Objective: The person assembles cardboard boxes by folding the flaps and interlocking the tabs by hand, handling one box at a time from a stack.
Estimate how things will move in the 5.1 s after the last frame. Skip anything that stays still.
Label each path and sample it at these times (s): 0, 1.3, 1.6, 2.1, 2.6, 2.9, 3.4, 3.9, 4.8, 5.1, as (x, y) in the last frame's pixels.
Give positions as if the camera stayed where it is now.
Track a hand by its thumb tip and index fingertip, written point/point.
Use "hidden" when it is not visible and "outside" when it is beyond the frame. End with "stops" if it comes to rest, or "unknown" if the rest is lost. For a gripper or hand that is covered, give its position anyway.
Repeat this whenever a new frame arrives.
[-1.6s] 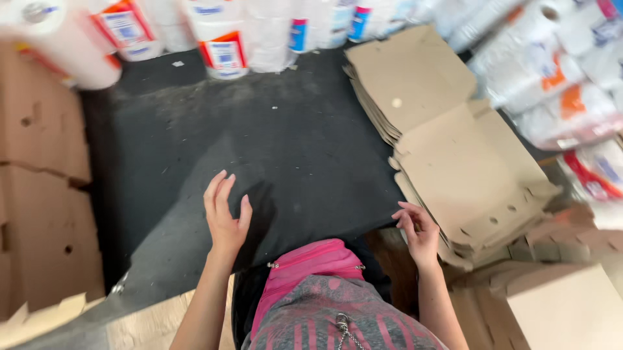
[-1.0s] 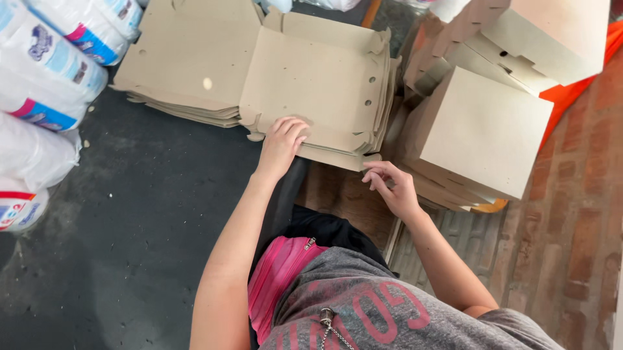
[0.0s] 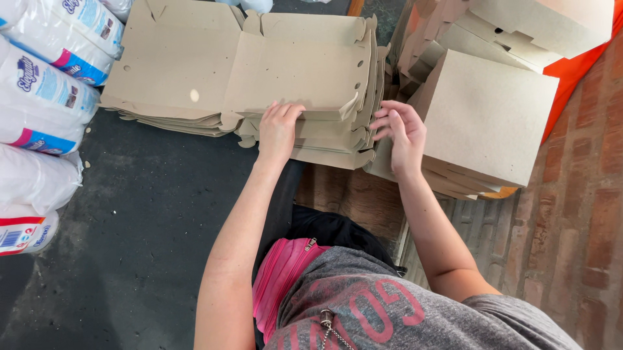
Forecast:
brown cardboard pizza box: (238, 70) (229, 81) (214, 83) (190, 104) (181, 116) (103, 165) (9, 283) (13, 287) outside (17, 288)
left hand: (298, 116)/(302, 113) (294, 118)/(296, 117) (187, 110)/(172, 100) (159, 114)/(153, 102) (146, 119)/(140, 100) (98, 189)/(79, 154) (26, 328)/(25, 288) (175, 288)/(164, 282) (189, 291)/(188, 294) (188, 291)/(186, 297)
right hand: (394, 114)/(382, 107) (386, 81)/(359, 87) (352, 106)/(348, 79) (343, 136)/(341, 104) (335, 153)/(339, 121) (311, 171)/(309, 139) (248, 232)/(238, 217) (205, 271)/(213, 272) (226, 206)/(214, 203) (236, 185)/(231, 185)

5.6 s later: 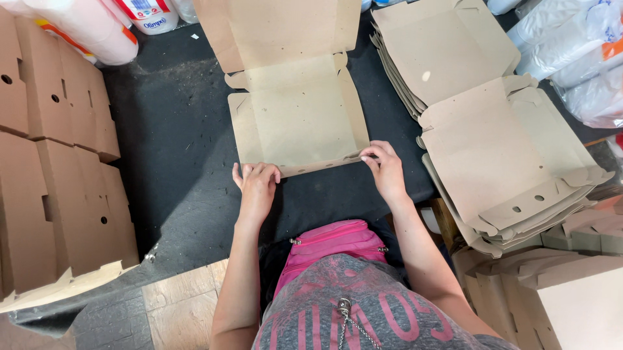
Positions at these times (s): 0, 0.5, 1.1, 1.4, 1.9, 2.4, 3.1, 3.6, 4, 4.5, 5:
brown cardboard pizza box: (290, 72) (290, 71) (287, 72) (287, 72) (287, 71) (288, 70) (297, 85) (303, 102) (316, 98) (304, 97) (296, 97)
left hand: (275, 182)/(277, 183) (274, 184)/(276, 184) (254, 188)/(249, 178) (262, 178)/(261, 177) (275, 172)/(276, 173) (285, 175)/(280, 166) (232, 186)/(235, 182) (276, 188)/(272, 184) (261, 158)/(259, 158) (272, 161)/(266, 154) (275, 163)/(267, 154)
right hand: (364, 157)/(362, 156) (357, 161)/(360, 158) (289, 169)/(292, 172) (291, 166)/(291, 170) (292, 171)/(290, 164) (298, 172)/(294, 165) (392, 103)/(386, 94) (373, 115)/(371, 109) (376, 146)/(376, 141) (318, 142)/(318, 144) (306, 140)/(314, 140)

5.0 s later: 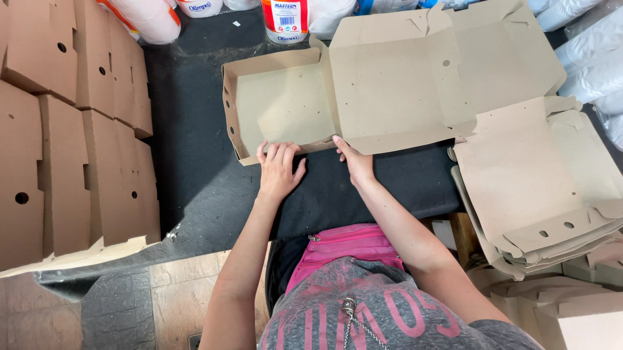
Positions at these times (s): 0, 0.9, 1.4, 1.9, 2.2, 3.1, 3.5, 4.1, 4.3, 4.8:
brown cardboard pizza box: (333, 95) (294, 102) (273, 108) (280, 107) (280, 106) (284, 108) (280, 110) (316, 114) (326, 115) (329, 84)
left hand: (304, 159)/(298, 149) (246, 161)/(246, 163) (298, 175)/(302, 174) (310, 154)/(312, 149) (308, 152)/(313, 152) (313, 156)/(319, 156) (312, 165)/(312, 165) (334, 28)/outside (347, 27)/(343, 15) outside
right hand: (336, 139)/(343, 140) (383, 155)/(411, 130) (394, 152)/(396, 144) (403, 148)/(403, 148) (398, 148)/(402, 147) (397, 140)/(407, 137) (394, 131)/(402, 121) (436, 126)/(453, 95) (449, 127)/(466, 95) (450, 147)/(457, 132)

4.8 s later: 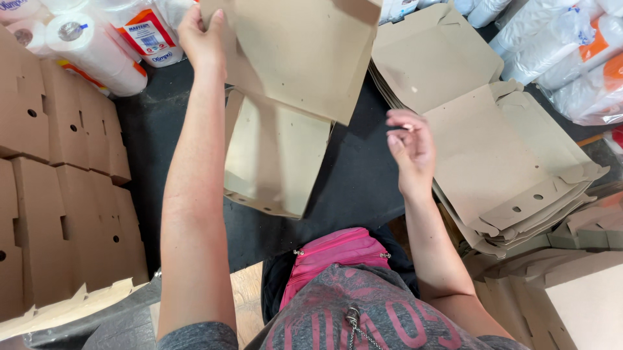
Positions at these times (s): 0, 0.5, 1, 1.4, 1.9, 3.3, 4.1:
brown cardboard pizza box: (284, 102) (265, 98) (255, 117) (261, 122) (262, 124) (266, 124) (281, 119)
left hand: (219, 13)/(219, 11) (148, 97)/(140, 89) (189, 175)/(182, 171) (218, 200)/(182, 209) (271, 169)/(269, 161) (282, 159)/(283, 160) (249, 200)/(251, 177)
right hand: (390, 137)/(393, 122) (297, 212)/(287, 197) (324, 164)/(317, 156) (330, 149)/(325, 144) (327, 151)/(324, 147) (328, 153)/(324, 148) (347, 146)/(343, 143)

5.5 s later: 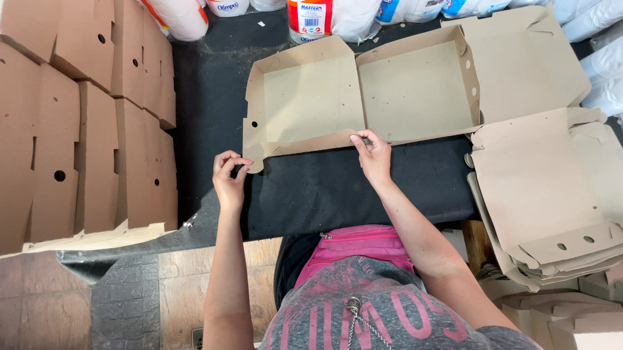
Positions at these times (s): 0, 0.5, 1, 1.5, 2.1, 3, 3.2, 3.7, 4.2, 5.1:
brown cardboard pizza box: (360, 97) (359, 94) (361, 95) (342, 106) (387, 117) (352, 106) (351, 105) (333, 119) (303, 131) hidden
left hand: (250, 164)/(249, 162) (267, 154)/(260, 155) (272, 152)/(253, 144) (219, 123)/(222, 122) (349, 122)/(347, 71) (300, 135)/(309, 125) (303, 144)/(306, 131) (308, 173)/(283, 140) (281, 198)/(280, 182) unknown
right hand: (356, 136)/(353, 138) (354, 139)/(352, 140) (356, 140)/(351, 142) (385, 160)/(380, 150) (438, 144)/(439, 134) (397, 140)/(402, 127) (390, 144)/(399, 129) (381, 145)/(385, 135) (383, 135)/(363, 124) (362, 149)/(356, 145)

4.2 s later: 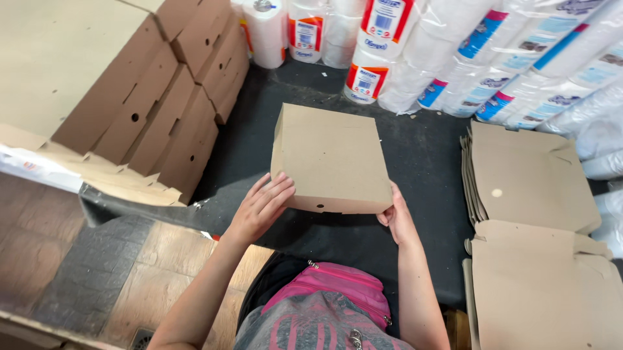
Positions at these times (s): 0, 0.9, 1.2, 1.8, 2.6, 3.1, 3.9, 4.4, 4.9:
brown cardboard pizza box: (531, 228) (531, 228) (531, 228) (531, 228) (531, 228) (531, 228) (542, 231) (544, 218) (516, 222)
right hand: (396, 189)/(382, 175) (373, 196)/(369, 190) (375, 196)/(371, 191) (374, 197)/(370, 192) (414, 234)/(415, 220) (513, 321)/(518, 311) (540, 315)/(537, 317) (532, 302)/(525, 299) (472, 306)/(479, 289)

